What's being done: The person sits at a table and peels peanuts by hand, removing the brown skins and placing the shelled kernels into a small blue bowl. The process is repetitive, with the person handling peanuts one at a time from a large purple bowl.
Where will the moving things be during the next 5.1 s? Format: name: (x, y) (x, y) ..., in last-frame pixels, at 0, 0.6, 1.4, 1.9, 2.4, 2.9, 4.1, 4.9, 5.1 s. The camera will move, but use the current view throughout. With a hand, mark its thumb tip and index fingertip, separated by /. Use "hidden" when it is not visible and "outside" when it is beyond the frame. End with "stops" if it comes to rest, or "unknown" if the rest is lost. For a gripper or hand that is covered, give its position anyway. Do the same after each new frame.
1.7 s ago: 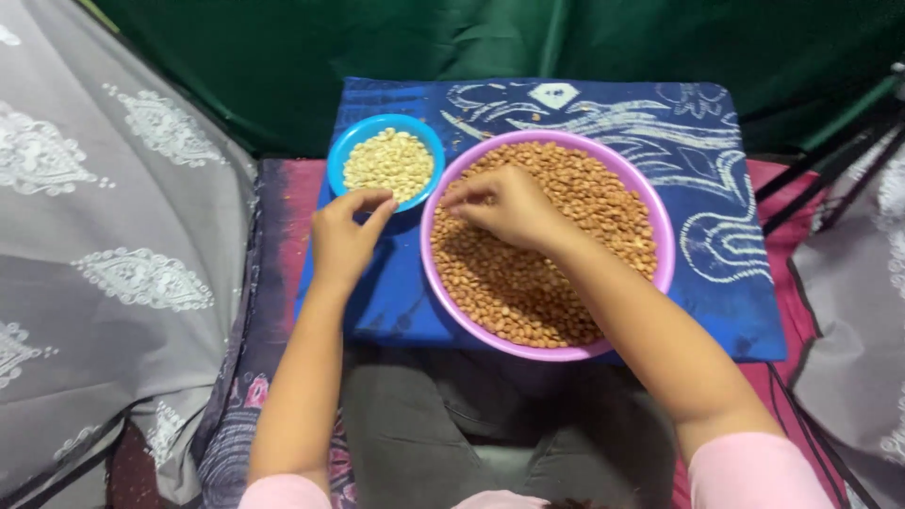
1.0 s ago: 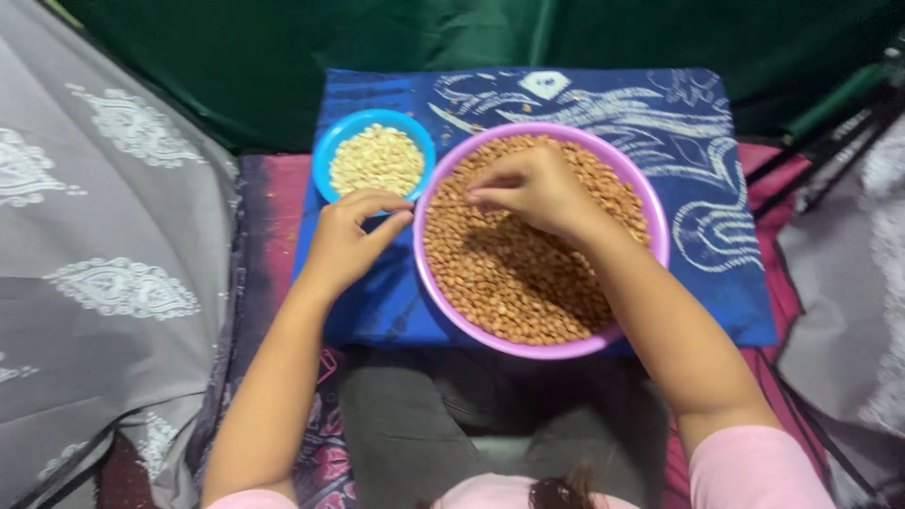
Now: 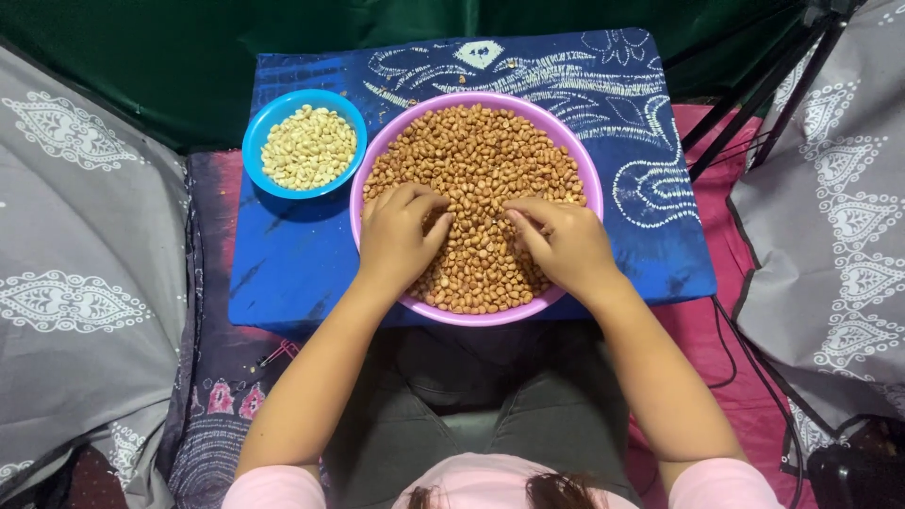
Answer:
peanut with brown skin: hidden (480, 225) (488, 236) (483, 242) (485, 251) (484, 255) stops
left hand: (448, 219)/(447, 206) (472, 241)/(480, 229) (483, 240)/(487, 231) (478, 243)/(484, 234) (479, 251)/(484, 247) (480, 254)/(483, 252) (479, 257)/(481, 261) (483, 262)/(477, 271) (482, 262)/(476, 270)
right hand: (516, 220)/(505, 212) (489, 227)/(481, 221) (493, 245)/(495, 240) (487, 247)/(490, 238) (485, 255)/(493, 252) (489, 256)/(490, 253) (489, 254)/(487, 257) stops

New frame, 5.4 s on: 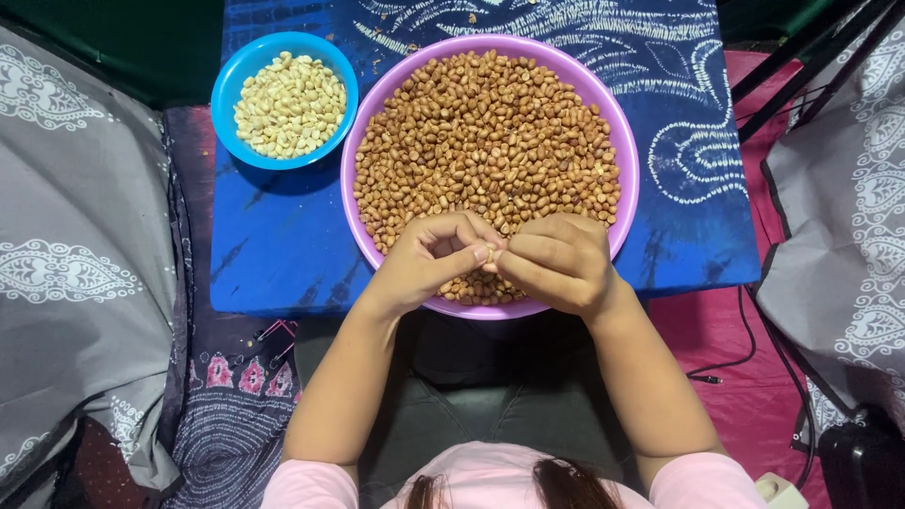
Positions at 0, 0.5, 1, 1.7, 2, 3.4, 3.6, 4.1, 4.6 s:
left hand: (488, 253)/(479, 262) (487, 252)/(482, 261) (490, 262)/(490, 263) (494, 261)/(500, 240) stops

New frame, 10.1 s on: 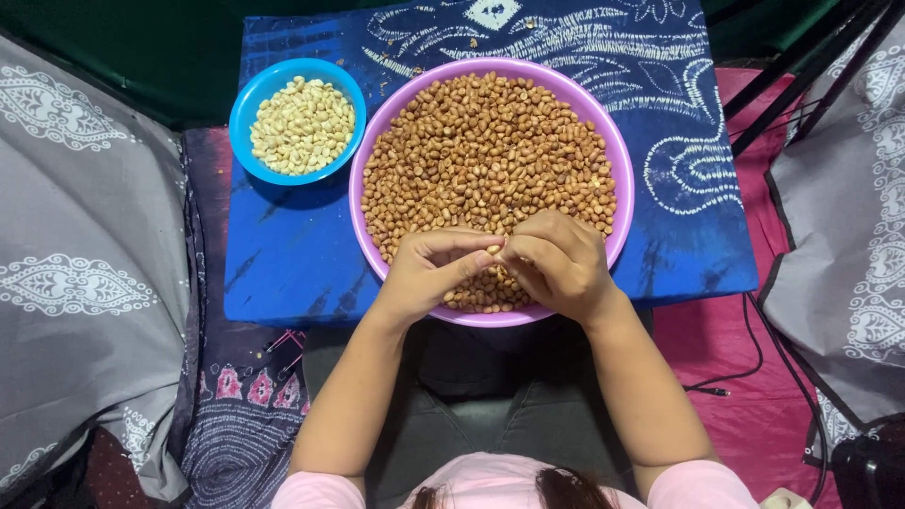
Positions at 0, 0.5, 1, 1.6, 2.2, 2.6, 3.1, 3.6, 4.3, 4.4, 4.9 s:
left hand: (489, 259)/(497, 237) (490, 266)/(494, 245) (487, 260)/(493, 238) (483, 248)/(485, 229) (481, 248)/(479, 236) stops
right hand: (500, 253)/(506, 249) (503, 247)/(503, 250) (501, 255)/(517, 256) (502, 237)/(495, 232) (496, 236)/(490, 234) (495, 233)/(487, 233) (492, 241)/(485, 243) (500, 240)/(498, 236) (499, 240)/(493, 234) (499, 240)/(493, 236) (499, 241)/(492, 242)

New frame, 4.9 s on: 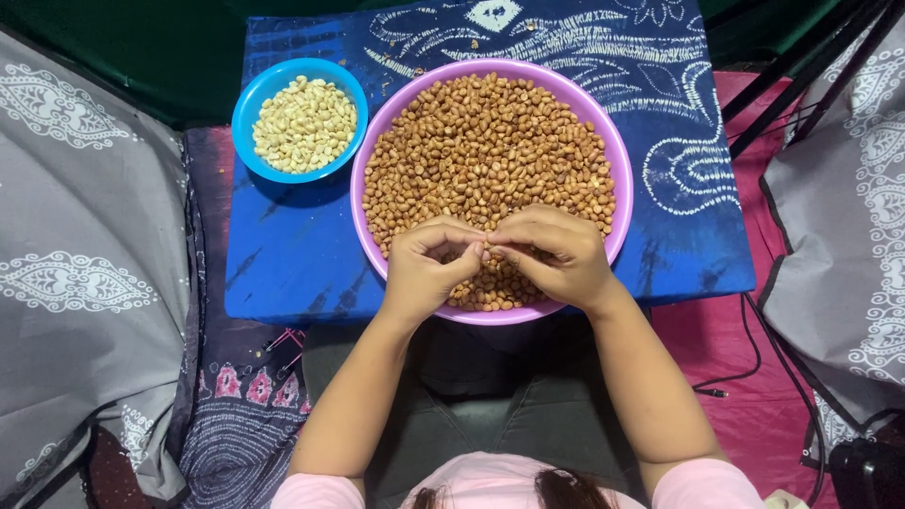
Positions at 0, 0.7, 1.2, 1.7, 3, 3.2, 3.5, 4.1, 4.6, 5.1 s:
left hand: (482, 250)/(484, 240) (467, 237)/(475, 255) (489, 248)/(487, 239) (484, 249)/(486, 242) (484, 252)/(485, 243) (484, 249)/(485, 242) (481, 246)/(484, 239) (484, 244)/(485, 238) (483, 247)/(485, 243) (472, 247)/(478, 245)

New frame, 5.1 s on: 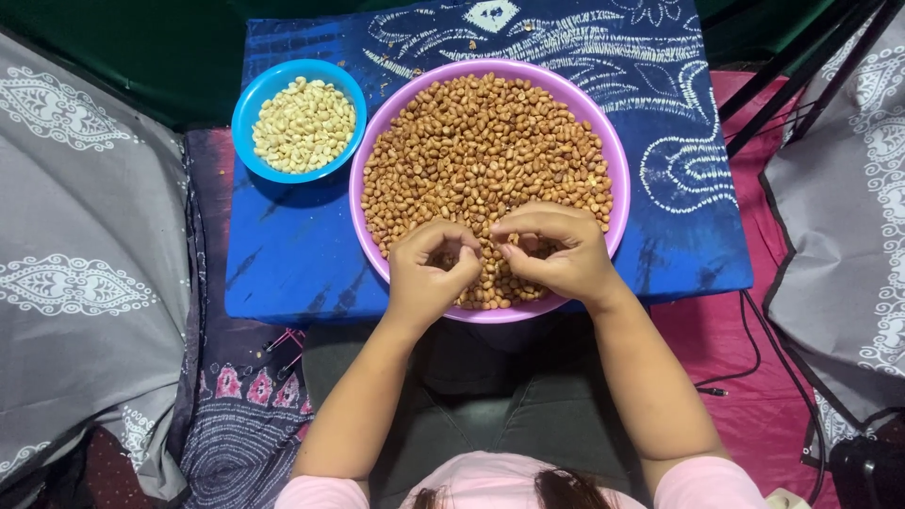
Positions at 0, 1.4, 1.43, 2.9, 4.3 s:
left hand: (471, 247)/(478, 244) (491, 243)/(489, 232) (491, 243)/(490, 232) (485, 246)/(488, 223) (484, 238)/(488, 213)
right hand: (502, 246)/(496, 235) (499, 230)/(503, 233) (499, 229)/(503, 233) (497, 230)/(501, 236) (516, 218)/(508, 238)

